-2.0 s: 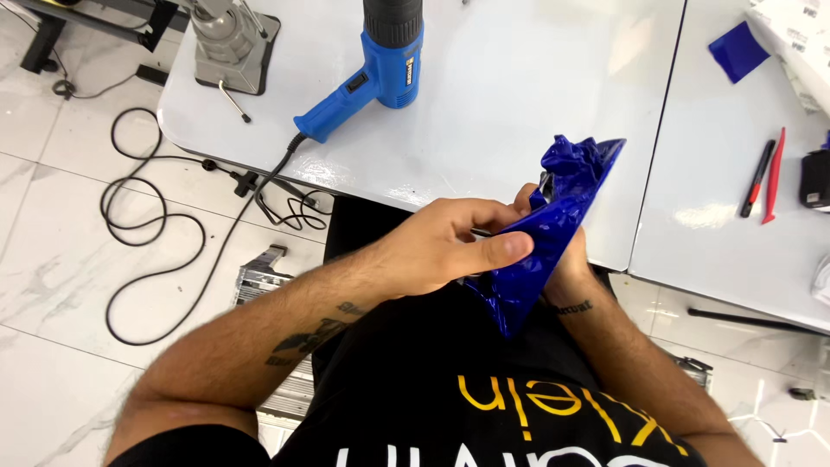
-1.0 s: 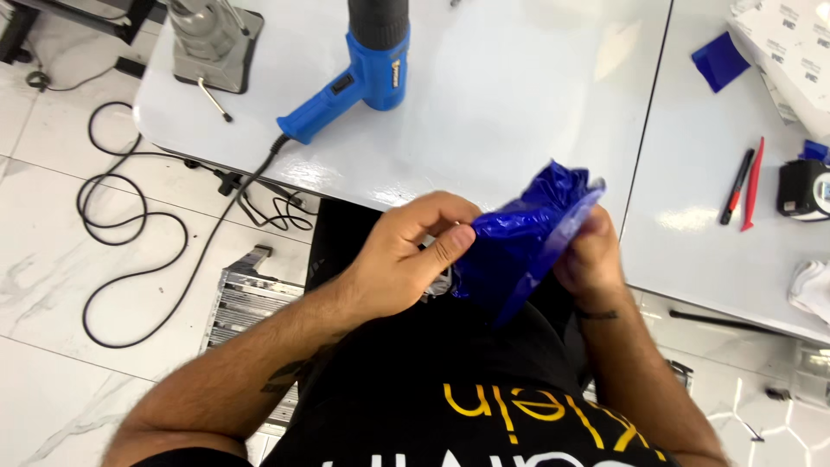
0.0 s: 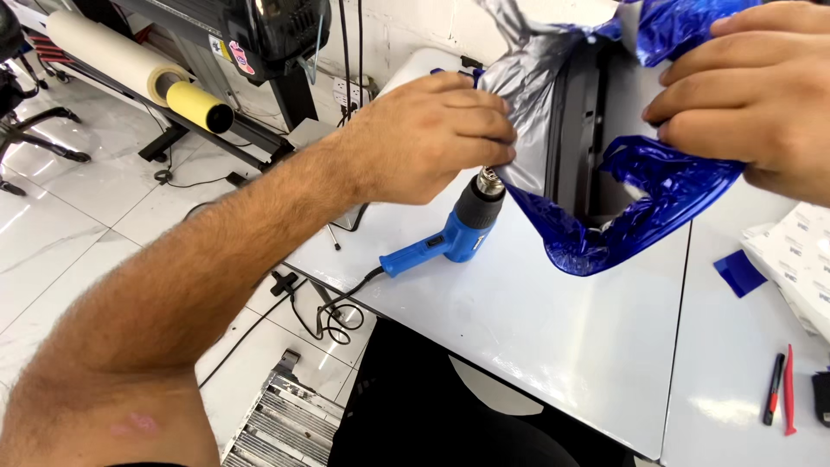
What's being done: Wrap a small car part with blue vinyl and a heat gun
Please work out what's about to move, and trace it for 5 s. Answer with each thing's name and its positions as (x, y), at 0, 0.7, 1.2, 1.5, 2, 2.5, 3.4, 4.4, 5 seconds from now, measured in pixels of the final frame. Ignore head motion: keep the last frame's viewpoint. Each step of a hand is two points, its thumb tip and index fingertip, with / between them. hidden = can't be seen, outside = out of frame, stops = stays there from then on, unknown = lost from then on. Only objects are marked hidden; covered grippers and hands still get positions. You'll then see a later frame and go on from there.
car part wrapped in blue vinyl: (607, 130) (567, 46) (579, 160) (573, 197) (567, 157) (553, 125) (564, 106) (699, 387) (661, 405)
left hand: (476, 140)/(510, 158) (447, 91)/(488, 88) (450, 192)/(489, 188) (445, 214)/(479, 213) (451, 182)/(479, 183) (439, 145)/(472, 147) (463, 150)/(480, 132) (722, 340)/(675, 372) (681, 375)/(647, 406)
right hand: (701, 122)/(679, 135) (630, 36)/(614, 53) (627, 155)/(646, 172) (619, 191)/(652, 205) (621, 157)/(625, 164) (628, 108)/(607, 124) (636, 102)/(602, 111) (755, 396)/(688, 351) (690, 412)/(641, 396)

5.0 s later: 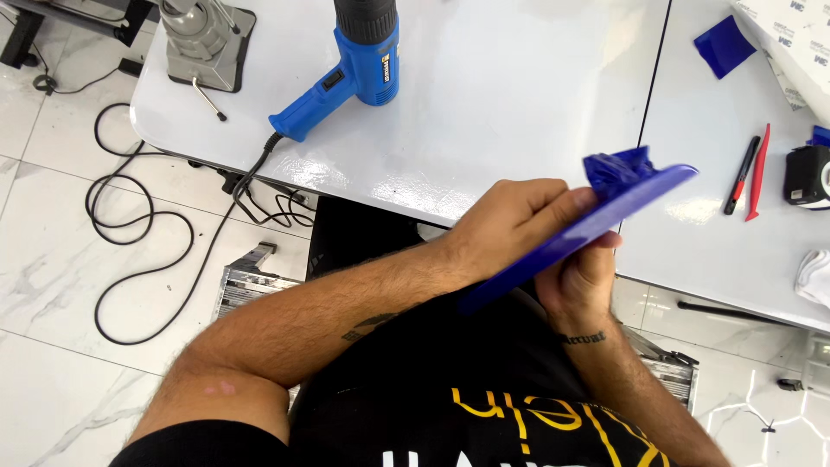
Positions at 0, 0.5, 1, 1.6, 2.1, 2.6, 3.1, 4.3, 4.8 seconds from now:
car part wrapped in blue vinyl: (584, 227) (566, 235) (564, 245) (580, 294) (587, 294) (581, 295) (501, 245) (504, 265) (485, 268)
left hand: (594, 187)/(562, 232) (556, 206)/(541, 235) (538, 202)/(535, 232) (587, 266)/(559, 258) (601, 243)/(563, 242) (614, 265)/(581, 240) (575, 209)/(532, 212) (520, 184)/(531, 188) (479, 215)/(494, 199)
right hand: (622, 227)/(571, 221) (566, 213)/(540, 236) (551, 218)/(530, 234) (589, 221)/(574, 227) (590, 237)/(575, 239) (586, 235)/(565, 231) (573, 239)/(551, 229) (531, 180)/(483, 182) (508, 185)/(473, 205)

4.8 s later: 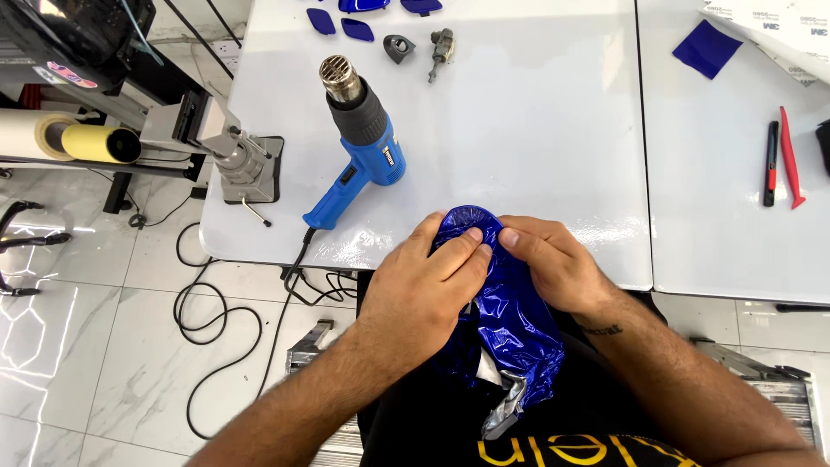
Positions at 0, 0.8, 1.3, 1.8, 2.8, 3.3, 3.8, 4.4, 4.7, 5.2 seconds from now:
car part wrapped in blue vinyl: (495, 311) (503, 315) (498, 309) (496, 315) (494, 316) (499, 315) (491, 309) (486, 305) (482, 307) (472, 321)
left hand: (475, 267)/(487, 249) (487, 268)/(499, 254) (465, 257)/(497, 237) (464, 265)/(485, 247) (463, 263)/(471, 281) (471, 285)/(466, 280) (459, 268)/(447, 215) (450, 248)/(460, 199) (444, 251)/(484, 216) (433, 259)/(457, 260)
right hand: (501, 233)/(477, 256) (499, 213)/(515, 240) (524, 229)/(493, 235) (497, 229)/(506, 246) (510, 219)/(477, 196) (508, 211)/(505, 199) (510, 203)/(476, 191) (500, 215)/(460, 209) (503, 239)/(474, 231) (488, 252)/(465, 250)

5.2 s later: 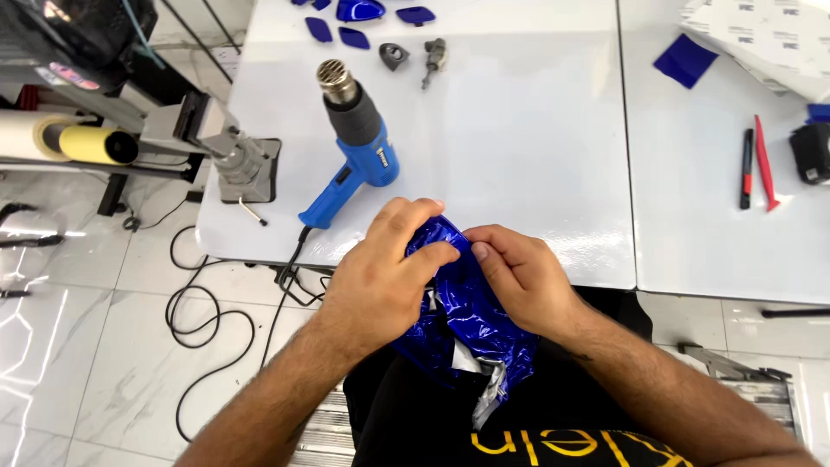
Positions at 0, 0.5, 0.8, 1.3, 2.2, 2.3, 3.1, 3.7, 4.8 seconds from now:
left hand: (426, 248)/(449, 249) (425, 267)/(452, 259) (421, 272)/(451, 260) (426, 264)/(452, 257) (422, 264)/(449, 257) (418, 263)/(446, 255) (420, 262)/(442, 254) (408, 261)/(431, 252) (433, 266)/(417, 202)
right hand: (479, 245)/(457, 243) (472, 254)/(468, 259) (465, 236)/(482, 260) (465, 223)/(444, 228) (496, 277)/(462, 224) (499, 279)/(464, 240) (516, 300)/(517, 315) (510, 298)/(518, 309) (487, 232)/(448, 185)

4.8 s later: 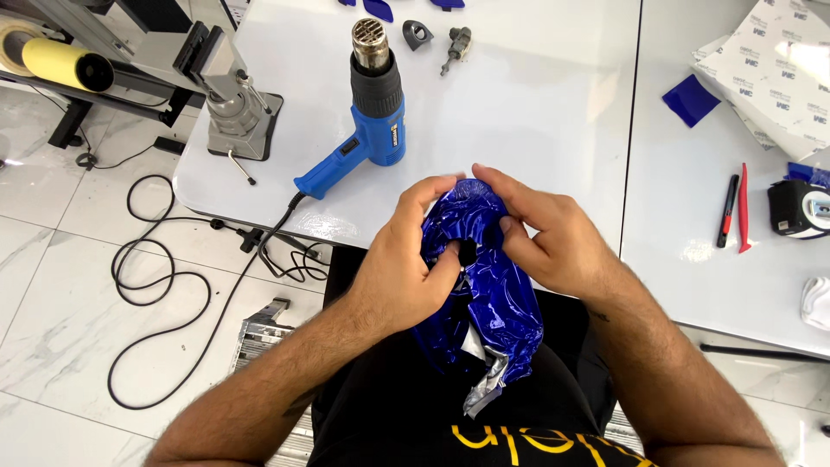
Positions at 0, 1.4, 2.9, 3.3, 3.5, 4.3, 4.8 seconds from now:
car part wrapped in blue vinyl: (477, 288) (474, 300) (480, 313) (464, 294) (453, 286) (524, 288) (519, 295)
left hand: (453, 249)/(451, 179) (455, 240)/(477, 223) (458, 274)/(473, 208) (430, 251)/(423, 182) (405, 239)/(393, 183) (459, 249)/(469, 245) (465, 273)/(455, 267)
right hand: (509, 224)/(480, 169) (492, 223)/(478, 199) (491, 200)/(504, 213) (513, 240)/(469, 250) (515, 283)/(472, 286) (564, 211)/(523, 232) (506, 213)/(498, 258)

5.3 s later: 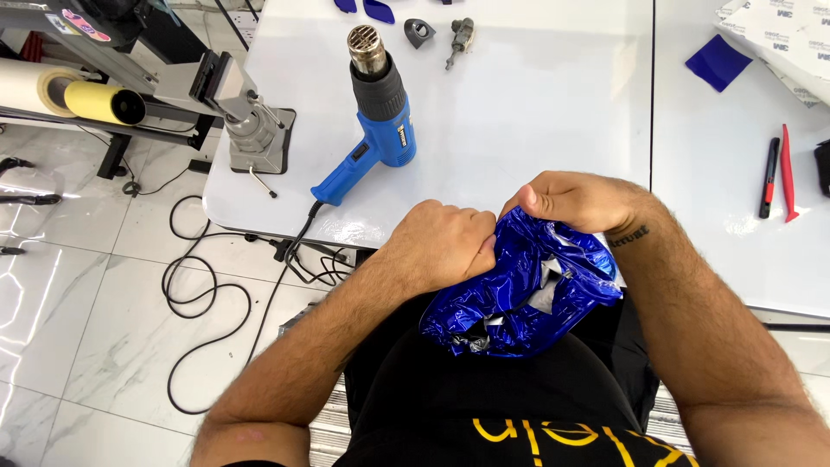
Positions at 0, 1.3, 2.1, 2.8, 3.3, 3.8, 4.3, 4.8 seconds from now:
car part wrapped in blue vinyl: (525, 285) (466, 280) (468, 291) (457, 314) (456, 312) (456, 305) (459, 314) (459, 324)
left hand: (500, 235)/(480, 235) (508, 340)/(488, 347) (517, 293)/(529, 262) (500, 324)/(494, 324) (498, 331)/(500, 338) (490, 324)/(518, 302) (498, 318)/(525, 292) (485, 330)/(515, 301)
right hand: (506, 194)/(497, 255) (532, 209)/(500, 248) (543, 211)/(515, 257) (512, 251)/(507, 289) (530, 282)/(536, 295) (542, 274)/(521, 287) (546, 281)/(528, 300) (536, 291)/(520, 307)

